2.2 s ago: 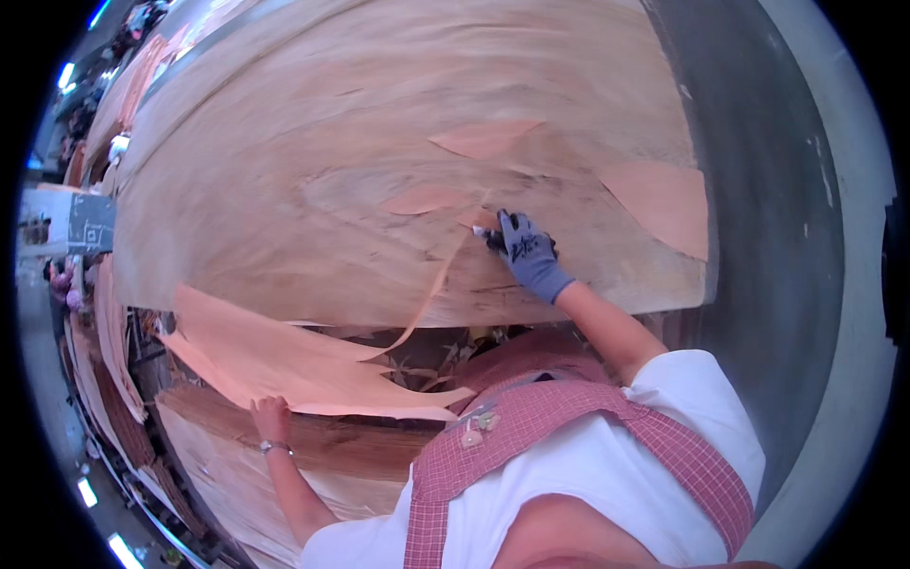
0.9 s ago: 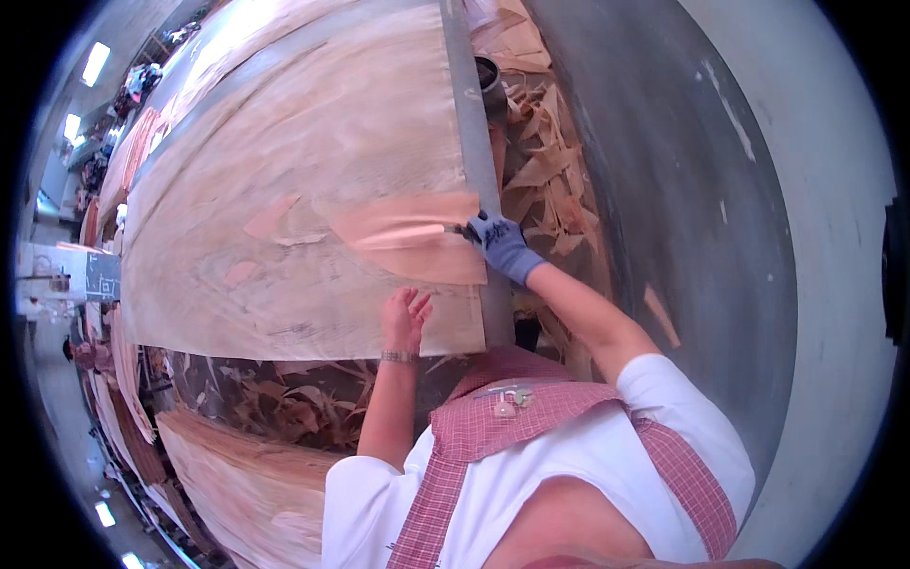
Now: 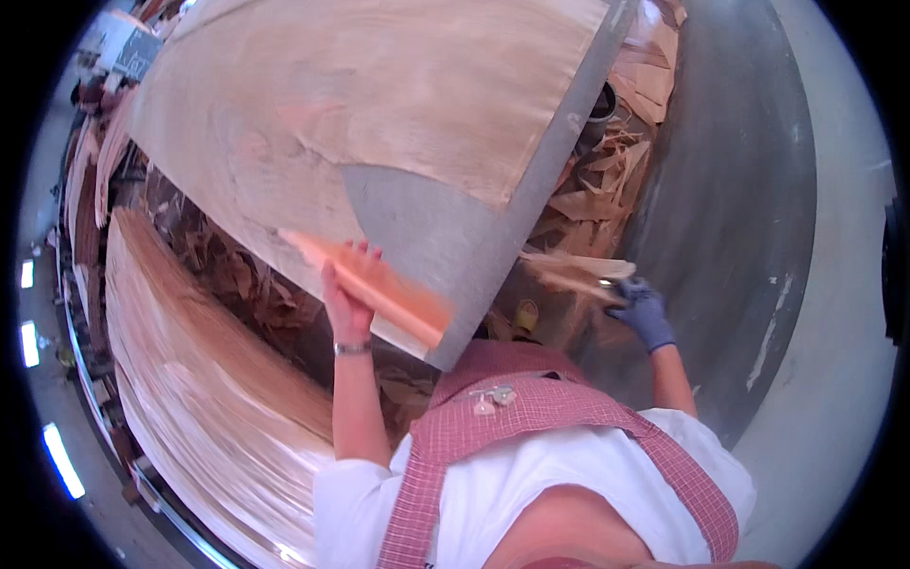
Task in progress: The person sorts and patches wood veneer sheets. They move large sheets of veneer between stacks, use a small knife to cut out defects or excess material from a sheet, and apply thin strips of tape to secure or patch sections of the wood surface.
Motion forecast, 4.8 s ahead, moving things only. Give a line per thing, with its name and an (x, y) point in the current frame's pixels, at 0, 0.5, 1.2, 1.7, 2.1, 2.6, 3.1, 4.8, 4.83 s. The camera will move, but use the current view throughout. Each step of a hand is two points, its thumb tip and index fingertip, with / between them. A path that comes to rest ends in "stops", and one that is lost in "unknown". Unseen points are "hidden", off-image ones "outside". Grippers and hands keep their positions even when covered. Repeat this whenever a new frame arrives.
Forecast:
small knife: (611, 286) (451, 266) (455, 189) (461, 176) (465, 172) (463, 171) (546, 186) hidden hidden
large pointed pink veneer patch: (381, 287) (402, 261) (413, 229) (413, 227) (414, 227) (411, 225) (414, 221) hidden hidden
pale dark-streaked veneer cutout: (576, 273) (595, 204) hidden hidden hidden hidden hidden hidden hidden
left hand: (328, 260)/(348, 243) (355, 244)/(385, 222) (386, 248)/(381, 253) (395, 244)/(393, 264) (399, 244)/(397, 265) (399, 244)/(396, 266) (434, 250)/(408, 219) unknown
right hand: (606, 297)/(617, 280) (447, 278)/(459, 243) (454, 204)/(471, 197) (456, 193)/(474, 187) (458, 192)/(475, 185) (456, 191)/(475, 187) (529, 201)/(547, 196) unknown

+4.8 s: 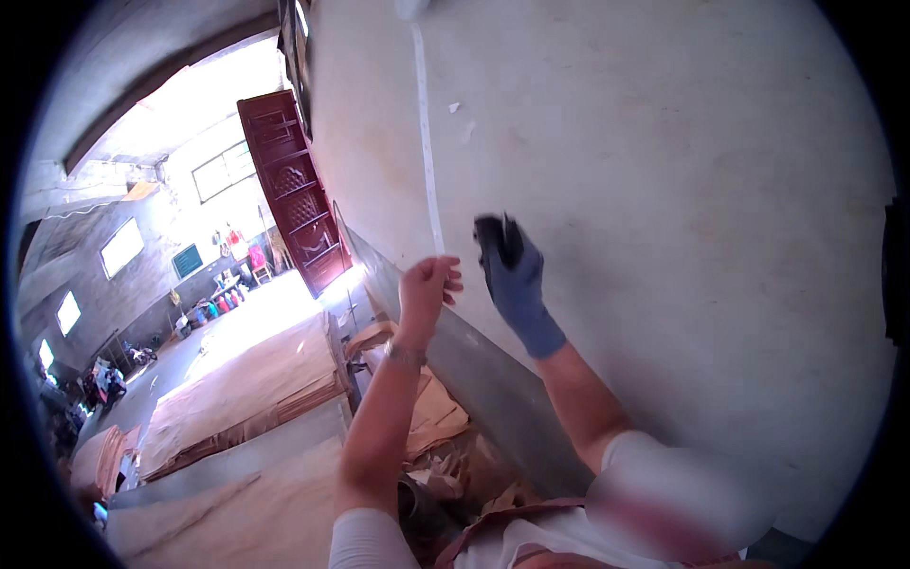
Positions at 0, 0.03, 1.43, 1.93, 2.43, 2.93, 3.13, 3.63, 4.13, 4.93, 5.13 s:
small knife: (506, 228) (499, 203) (501, 285) (474, 326) (386, 455) (378, 434) (392, 451) (406, 479) outside outside outside
white perforated tape strip: (431, 192) (434, 204) (494, 391) (454, 447) (429, 486) (399, 463) (380, 464) (415, 504) outside outside outside
left hand: (445, 260)/(456, 261) (445, 269)/(457, 271) (452, 262)/(488, 266) (366, 280)/(415, 273) (382, 468)/(381, 471) (410, 516)/(419, 519) (404, 508)/(409, 510) (455, 565)/(459, 567) outside outside outside
right hand: (485, 234)/(485, 234) (474, 216)/(482, 212) (497, 291)/(464, 308) (439, 347)/(435, 333) (399, 471)/(387, 456) (391, 437)/(382, 431) (394, 458)/(388, 453) (409, 485)/(410, 480) (430, 563)/(422, 567) outside outside

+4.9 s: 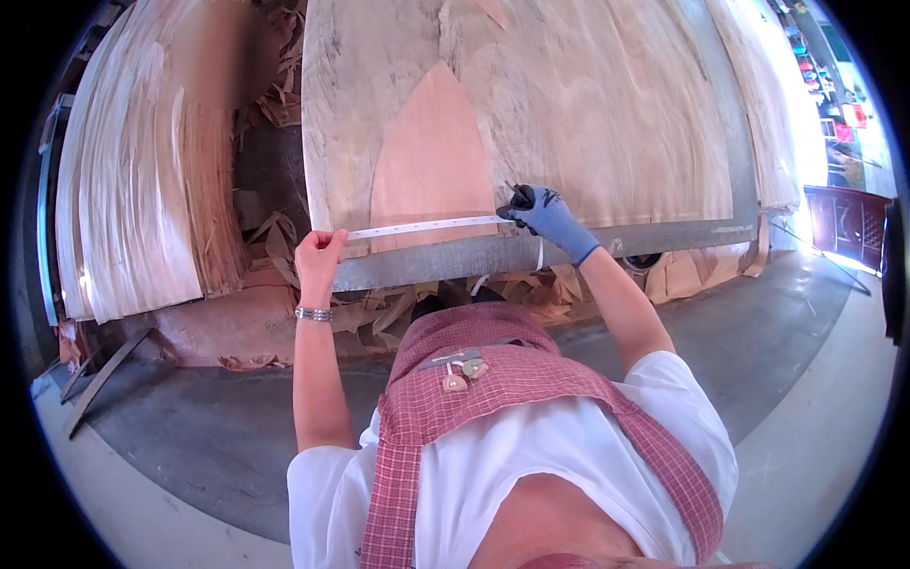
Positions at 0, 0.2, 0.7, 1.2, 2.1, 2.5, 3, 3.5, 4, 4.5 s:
small knife: (516, 192) (504, 191) (504, 193) (529, 199) (527, 226) (525, 138) (491, 87) (496, 90) (423, 122) (465, 99)
white perforated tape strip: (441, 223) (436, 223) (433, 222) (447, 226) (487, 227) (544, 212) (525, 182) (498, 164) (470, 185) (506, 135)
left hand: (343, 231)/(338, 243) (337, 231)/(333, 245) (335, 233)/(330, 245) (364, 227)/(348, 237) (509, 265)/(507, 221) (499, 231)/(498, 188) (473, 146)/(472, 113) (454, 95)/(455, 69) (415, 151)/(410, 117) (415, 160)/(407, 120)
right hand: (502, 213)/(518, 214) (490, 212)/(507, 210) (490, 214)/(503, 214) (514, 221)/(530, 218) (526, 238)/(532, 235) (520, 154)/(517, 154) (488, 101)/(498, 98) (485, 98)/(490, 100) (431, 127)/(435, 124) (463, 110)/(467, 120)

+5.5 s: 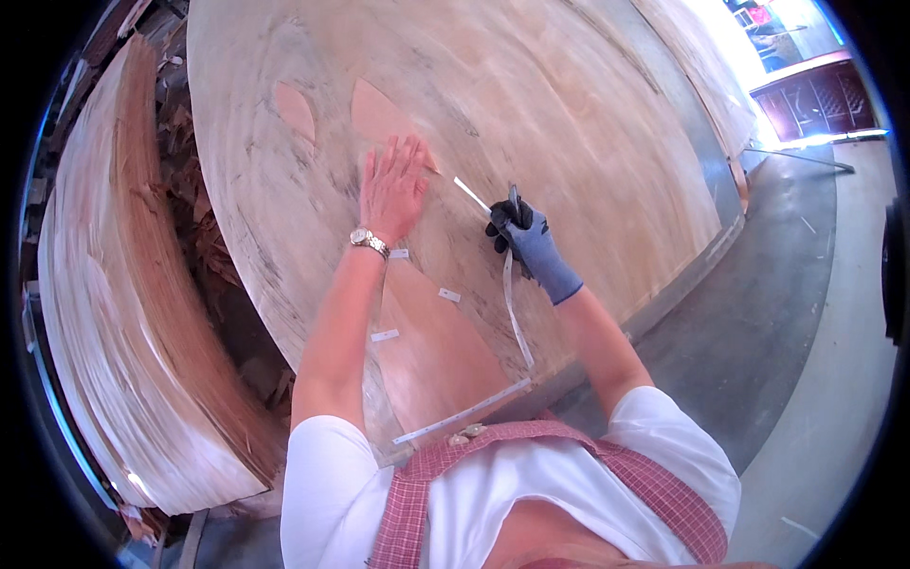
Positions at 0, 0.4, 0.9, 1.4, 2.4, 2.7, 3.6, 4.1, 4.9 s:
small knife: (513, 198) (476, 173) (459, 175) (460, 114) (398, 67) (350, 59) (324, 74) (333, 113) (383, 110)
white perforated tape strip: (508, 277) (494, 266) (493, 266) (503, 198) (445, 136) (396, 132) (357, 117) (337, 135) (388, 131)
left hand: (419, 179)/(421, 143) (423, 176)/(419, 143) (431, 160)/(412, 129) (442, 171)/(418, 133) (384, 110)/(374, 81) (323, 105)/(316, 87) (296, 100)/(293, 79) (339, 160)/(324, 131) (383, 155)/(369, 125)
right hand: (496, 213)/(493, 214) (460, 184)/(465, 186) (454, 189)/(461, 189) (450, 132)/(460, 129) (389, 88)/(403, 93) (350, 78)/(352, 82) (321, 93)/(326, 100) (337, 135)/(351, 136) (392, 126)/(402, 122)

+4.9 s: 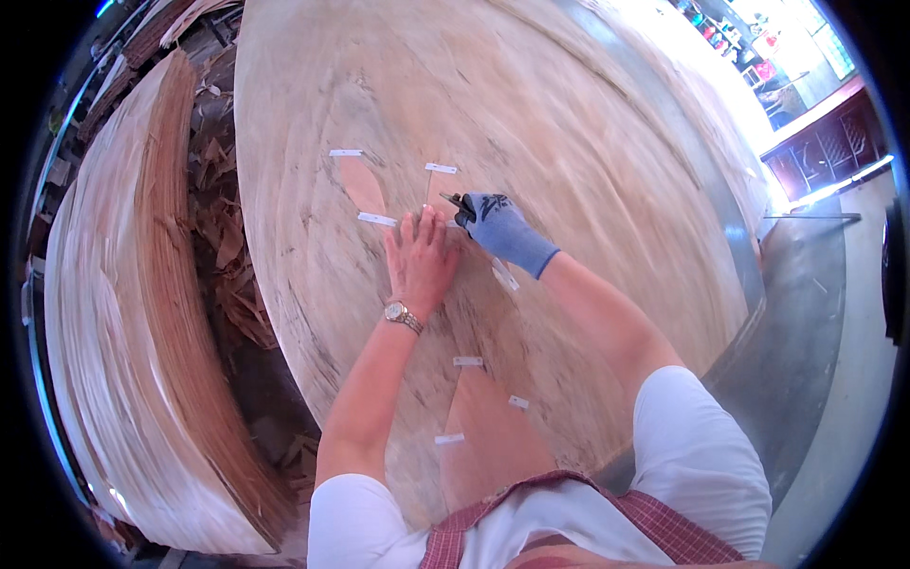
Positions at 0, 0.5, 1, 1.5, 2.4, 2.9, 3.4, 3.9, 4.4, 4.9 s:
small knife: (454, 199) (491, 186) (537, 268) (455, 363) (534, 494) (526, 513) (518, 516) (532, 501) (580, 515) (532, 501)
white perforated tape strip: (458, 223) (489, 214) (467, 301) (444, 385) hidden hidden hidden hidden hidden hidden
left hand: (452, 249)/(440, 214) (488, 239)/(483, 208) (480, 241)/(478, 214) (407, 440)/(391, 414) (462, 500)/(477, 478) (488, 525)/(517, 498) (497, 503)/(536, 504) (526, 508)/(530, 509) (462, 500)/(496, 498) (236, 430)/(226, 403)
right hand: (462, 218)/(472, 215) (487, 210)/(499, 207) (518, 285)/(518, 287) (458, 381)/(477, 362) (527, 499)/(563, 491) (514, 519)/(536, 513) (509, 522)/(524, 514) (509, 512)/(543, 504) (574, 520)/(584, 512) (527, 503)/(534, 495)

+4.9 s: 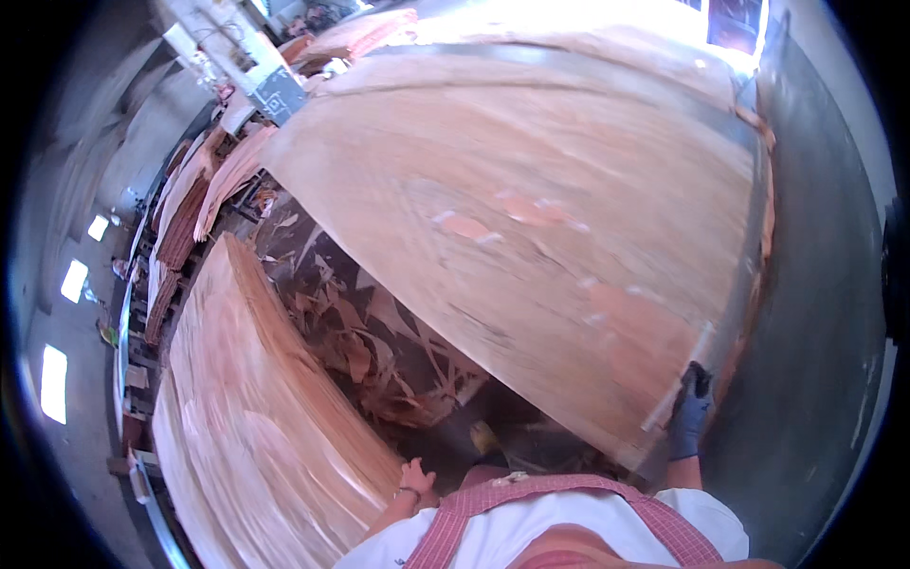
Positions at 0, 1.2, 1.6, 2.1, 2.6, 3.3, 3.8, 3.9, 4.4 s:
small knife: (694, 374) (265, 199) (269, 187) (257, 158) (288, 140) (299, 117) (300, 117) (297, 118) (295, 127)
large pale veneer sheet: (519, 192) (519, 192) (519, 192) (519, 192) (519, 192) (519, 192) (519, 192) (344, 102) (303, 115)
thin bamboo stick: (483, 85) (483, 85) (483, 85) (483, 85) (483, 85) (483, 85) (331, 102) (328, 103) (302, 124)
left hand: (434, 473)/(417, 457) (259, 297)/(263, 304) (236, 220)/(241, 226) (178, 181)/(177, 187) (216, 125)/(212, 129) (303, 106)/(305, 111) (362, 73)/(368, 67) (360, 71)/(363, 69) (298, 123)/(303, 123)
right hand: (691, 377)/(692, 369) (261, 203)/(263, 206) (265, 190)/(267, 193) (254, 161)/(255, 163) (287, 141)/(287, 142) (299, 114)/(303, 116) (304, 114)/(306, 115) (301, 114)/(303, 116) (295, 124)/(298, 126)

